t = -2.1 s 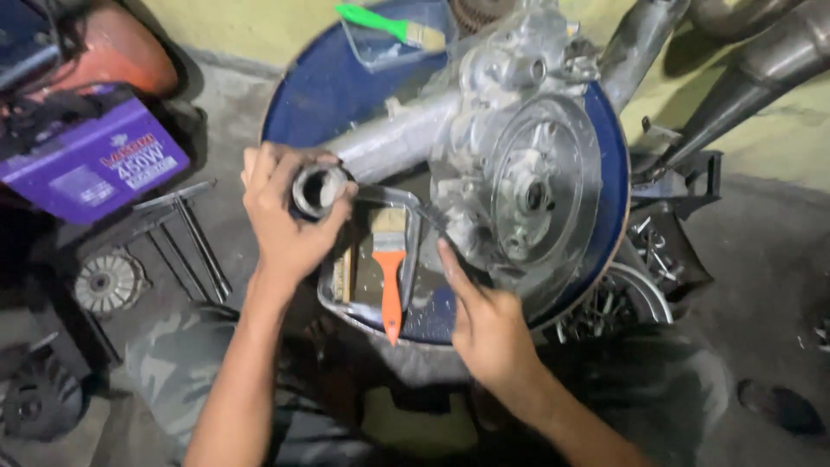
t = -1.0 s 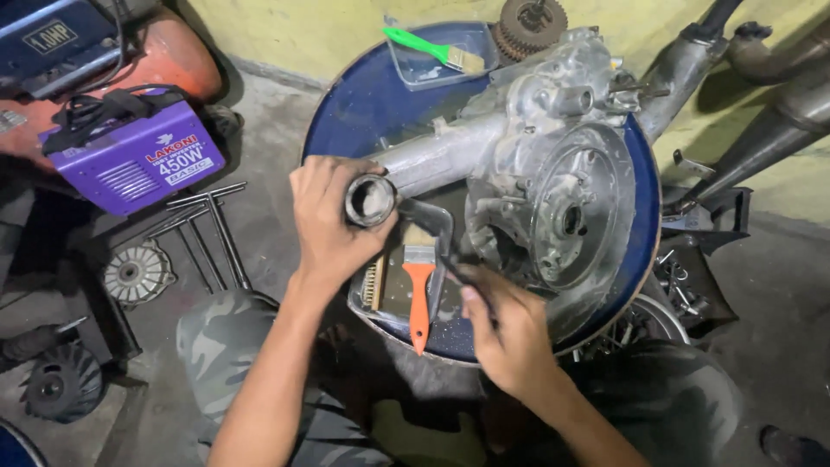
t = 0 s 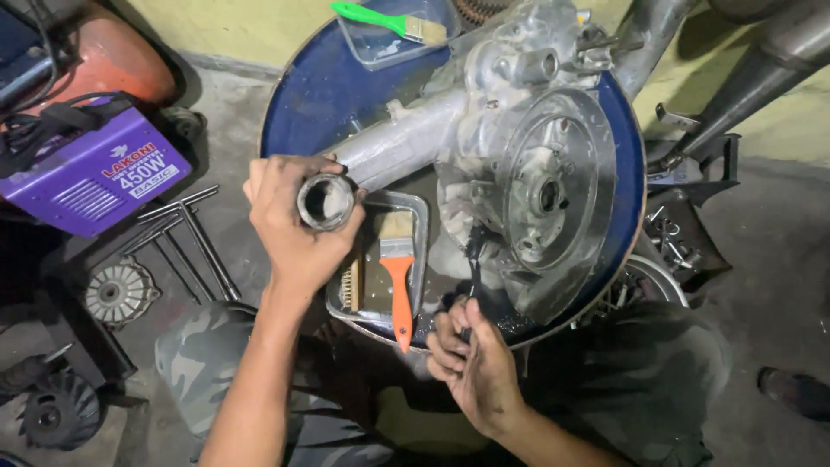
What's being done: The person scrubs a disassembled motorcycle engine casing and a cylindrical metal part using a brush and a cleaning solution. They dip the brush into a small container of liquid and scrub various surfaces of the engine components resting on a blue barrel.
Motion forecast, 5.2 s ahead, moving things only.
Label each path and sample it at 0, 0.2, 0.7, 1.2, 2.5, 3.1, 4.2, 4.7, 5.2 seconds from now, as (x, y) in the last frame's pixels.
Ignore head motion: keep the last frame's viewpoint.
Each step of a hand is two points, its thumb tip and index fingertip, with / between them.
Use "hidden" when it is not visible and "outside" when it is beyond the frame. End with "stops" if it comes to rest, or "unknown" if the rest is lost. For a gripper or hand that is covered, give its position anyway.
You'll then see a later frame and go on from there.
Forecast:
small black scrub brush: (475, 283) (461, 280) (446, 296) (453, 289) (424, 277) (464, 253) (469, 244) (482, 233) (458, 239)
left hand: (357, 190)/(334, 177) (357, 190)/(335, 177) (356, 190)/(336, 178) (362, 188)/(334, 177) (430, 275)/(437, 301) (447, 286)/(458, 259) (450, 288)/(465, 255) (459, 272)/(476, 244) (433, 287)/(455, 252)
right hand: (472, 298)/(462, 330) (451, 296)/(447, 321) (434, 308)/(422, 320) (450, 291)/(438, 310) (539, 305)/(510, 313) (553, 198)/(558, 201) (538, 205)/(544, 212) (534, 202)/(541, 209) (540, 206)/(546, 213)

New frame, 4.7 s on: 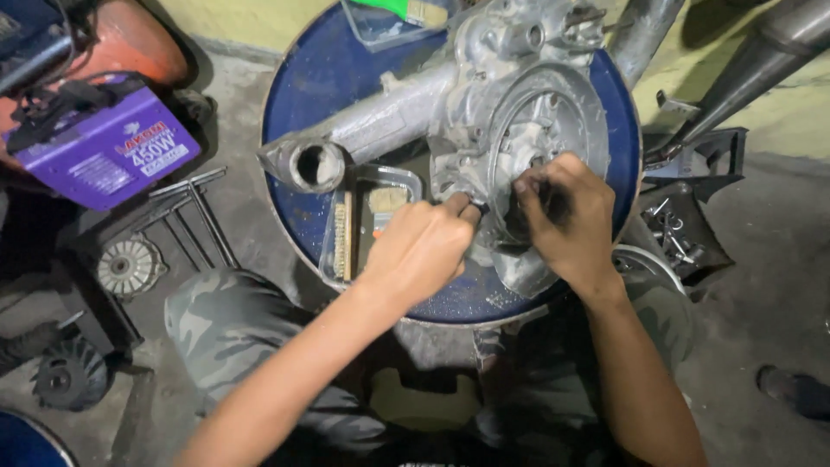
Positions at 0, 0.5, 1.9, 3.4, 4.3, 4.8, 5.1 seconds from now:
small black scrub brush: (469, 208) (447, 213) (343, 252) (436, 229) (445, 205) (440, 220) (451, 210)
left hand: (446, 245)/(464, 219) (421, 258)/(443, 226) (336, 295)/(333, 280) (427, 269)/(434, 256) (430, 235)/(436, 228) (409, 263)/(416, 233) (429, 256)/(431, 243)
right hand: (517, 174)/(524, 182) (524, 178)/(529, 186) (518, 188)/(525, 197) (517, 187)/(524, 193) (521, 184)/(528, 190) (514, 189)/(522, 198) (518, 189)/(528, 198)

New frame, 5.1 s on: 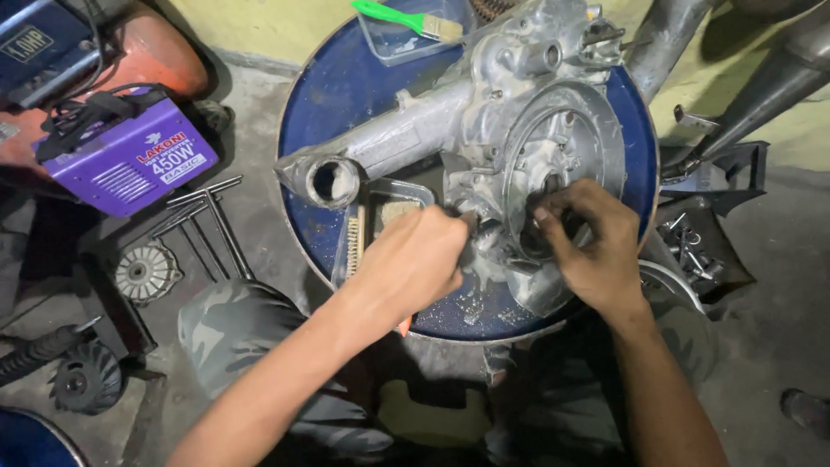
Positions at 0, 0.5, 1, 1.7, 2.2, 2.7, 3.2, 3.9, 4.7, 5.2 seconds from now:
small black scrub brush: (464, 226) (454, 231) (455, 248) (459, 253) (470, 238) (453, 221) (428, 222) (446, 219) (426, 232) (429, 226)
left hand: (441, 271)/(444, 258) (428, 289)/(439, 247) (426, 277)/(447, 256) (434, 276)/(448, 270) (445, 278)/(467, 251) (437, 248)/(450, 236) (406, 255)/(421, 232) (431, 242)/(445, 240) (410, 244)/(421, 241) (415, 254)/(424, 260)

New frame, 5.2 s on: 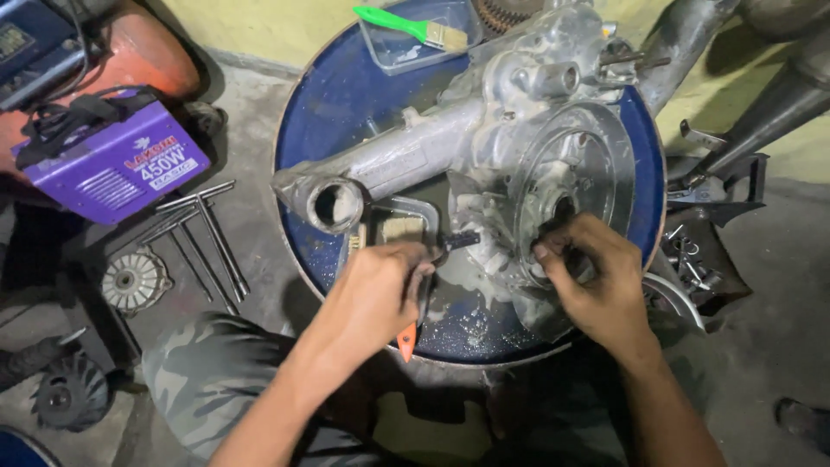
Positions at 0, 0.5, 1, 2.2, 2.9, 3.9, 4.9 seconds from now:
small black scrub brush: (434, 249) (447, 250) (455, 258) (449, 246) (392, 271) hidden hidden
orange-handled paintbrush: (405, 279) (405, 279) (405, 279) (405, 279) (405, 279) (341, 323) (434, 308)
left hand: (421, 278)/(429, 284) (435, 285)/(438, 270) (444, 286)/(447, 267) (445, 263)/(435, 269) (380, 294)/(381, 283) (404, 311)/(409, 312) (429, 283)/(445, 275)

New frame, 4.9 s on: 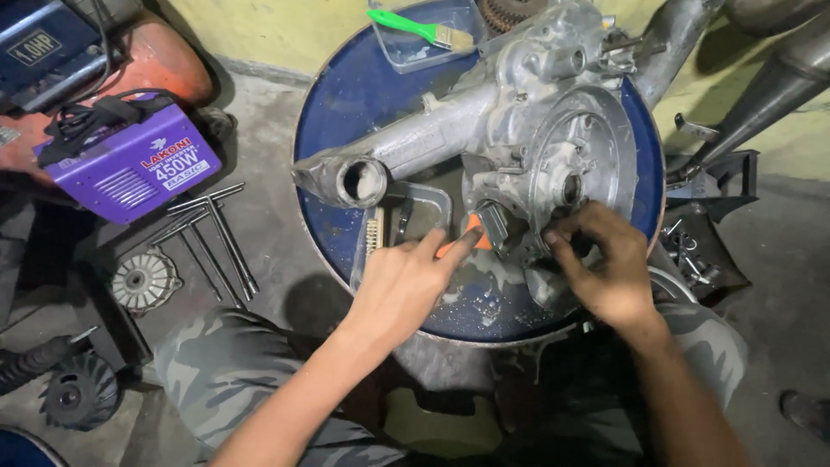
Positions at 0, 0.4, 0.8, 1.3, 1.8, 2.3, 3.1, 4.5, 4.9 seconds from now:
orange-handled paintbrush: (472, 236) (470, 228) (498, 223) (489, 221) (494, 223) (494, 225) (487, 235) (468, 244) (464, 251)
left hand: (447, 256)/(462, 248) (454, 250)/(447, 255) (505, 246)/(494, 253) (495, 237)/(489, 248) (495, 253)/(487, 235) (495, 249)/(489, 243) (435, 277)/(453, 247) (453, 255)/(460, 276) (455, 252)/(444, 287)
right hand: (548, 233)/(552, 233) (551, 235)/(554, 236) (542, 228)/(548, 230) (590, 202)/(586, 198) (595, 205)/(589, 200) (594, 209)/(590, 206) (579, 210)/(572, 204) (598, 227)/(591, 221) (588, 223)/(580, 217)

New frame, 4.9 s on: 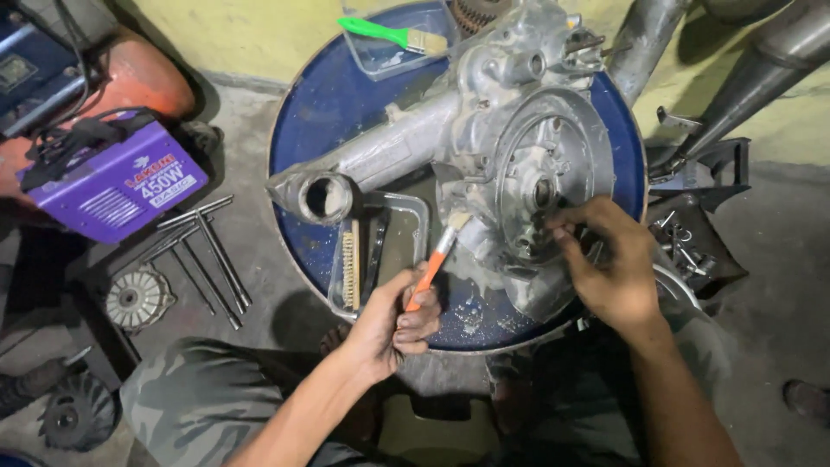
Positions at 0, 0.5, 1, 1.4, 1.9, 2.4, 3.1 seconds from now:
orange-handled paintbrush: (434, 262) (441, 257) (445, 255) (437, 242) (444, 247) (442, 244) (457, 229)
left hand: (427, 263)/(417, 300) (452, 265)/(425, 303) (440, 289)/(430, 240) (418, 269)/(430, 264) (422, 285)/(433, 266) (415, 283)/(433, 250) (428, 252)/(436, 224)
right hand: (558, 227)/(549, 222) (554, 232)/(547, 230) (554, 233)/(543, 230) (552, 234)/(541, 229) (548, 231)/(542, 227) (544, 236)/(537, 233) (562, 244)/(551, 243)

